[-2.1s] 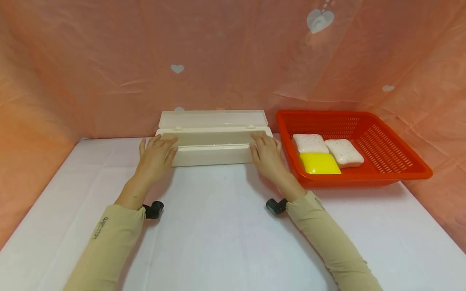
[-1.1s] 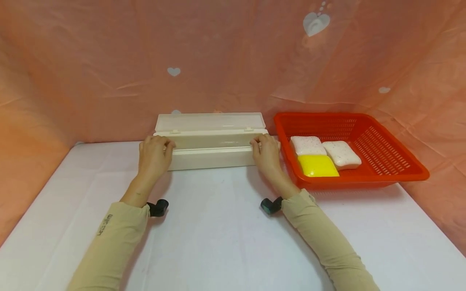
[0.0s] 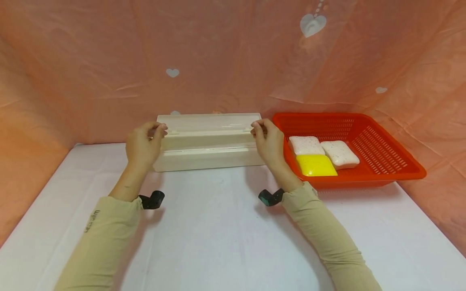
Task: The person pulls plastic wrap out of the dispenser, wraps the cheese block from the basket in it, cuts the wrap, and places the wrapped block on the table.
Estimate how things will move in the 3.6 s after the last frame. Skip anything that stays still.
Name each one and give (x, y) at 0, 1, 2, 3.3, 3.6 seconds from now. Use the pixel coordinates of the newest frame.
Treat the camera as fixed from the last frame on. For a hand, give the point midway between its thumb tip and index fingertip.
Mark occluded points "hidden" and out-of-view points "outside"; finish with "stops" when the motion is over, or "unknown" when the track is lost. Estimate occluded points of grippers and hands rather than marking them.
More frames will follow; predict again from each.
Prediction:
clear plastic wrap sheet: (210, 137) (209, 130) (209, 121) (208, 107) hidden
left hand: (162, 125) (157, 115) (150, 98) (130, 72) unknown
right hand: (251, 124) (254, 118) (262, 102) (275, 79) unknown

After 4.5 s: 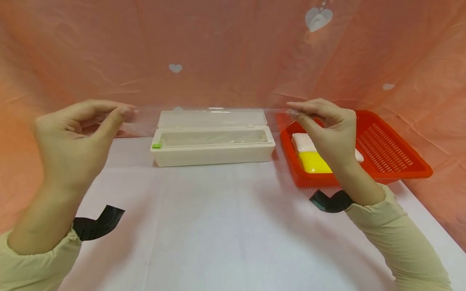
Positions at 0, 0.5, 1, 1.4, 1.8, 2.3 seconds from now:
clear plastic wrap sheet: (212, 125) (212, 148) (214, 167) (214, 184) (215, 191) hidden
right hand: (289, 109) (280, 148) (280, 192) (277, 215) (272, 224) unknown

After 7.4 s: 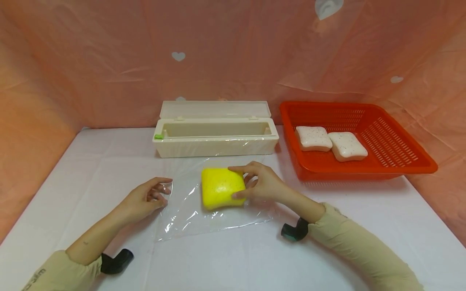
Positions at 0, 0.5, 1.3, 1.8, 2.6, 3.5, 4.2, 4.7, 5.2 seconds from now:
clear plastic wrap sheet: (218, 196) (218, 197) (217, 196) (217, 196) (218, 190) (218, 191) (219, 191) (219, 185) (219, 184)
yellow cheese block: (223, 188) (224, 196) (224, 200) (223, 198) stops
left hand: (167, 192) (168, 193) (164, 205) (164, 244) (160, 229) (177, 211) (194, 228) (192, 218) (196, 214)
right hand: (228, 182) (229, 191) (238, 195) (263, 226) (269, 213) (248, 209) (246, 230) (247, 213) (245, 207)

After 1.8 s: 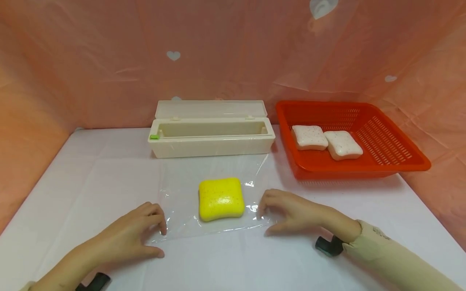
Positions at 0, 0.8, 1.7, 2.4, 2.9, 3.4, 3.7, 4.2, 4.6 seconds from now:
clear plastic wrap sheet: (214, 196) (214, 190) (215, 192) (216, 191) (216, 185) stops
left hand: (160, 246) (157, 231) (173, 212) (190, 229) (189, 219) (193, 215) (191, 213) (203, 213) (203, 212)
right hand: (260, 226) (266, 213) (245, 209) (243, 230) (244, 213) (242, 207) (244, 202) (232, 210) (232, 207)

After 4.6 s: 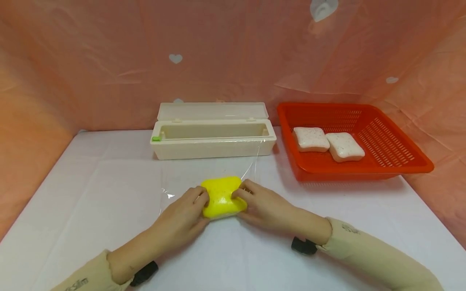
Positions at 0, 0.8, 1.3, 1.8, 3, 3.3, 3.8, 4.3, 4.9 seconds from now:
clear plastic wrap sheet: (216, 185) (216, 178) (217, 169) (216, 166) (216, 163) stops
yellow cheese block: (224, 197) (223, 190) (220, 175) (220, 169) (218, 160) (218, 161) (218, 162) (217, 161) (207, 156)
left hand: (205, 213) (205, 193) (202, 171) (201, 161) unknown
right hand: (233, 208) (233, 189) (231, 168) (235, 166) (237, 160) (246, 164) (255, 161) (254, 158) (240, 145)

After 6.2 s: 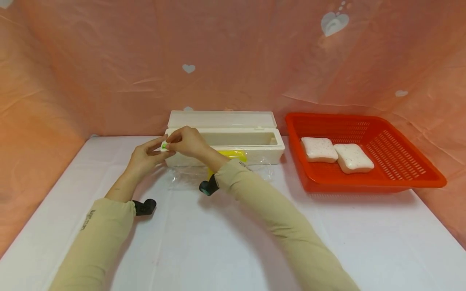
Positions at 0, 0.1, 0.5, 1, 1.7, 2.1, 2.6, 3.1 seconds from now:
green slide cutter: (165, 145) (165, 145) (170, 146) (176, 147) (189, 146) (195, 146) (203, 146) (207, 145)
right hand: (163, 144) (162, 145) (168, 145) (174, 145) (188, 145) (193, 145) (202, 145) (205, 145)

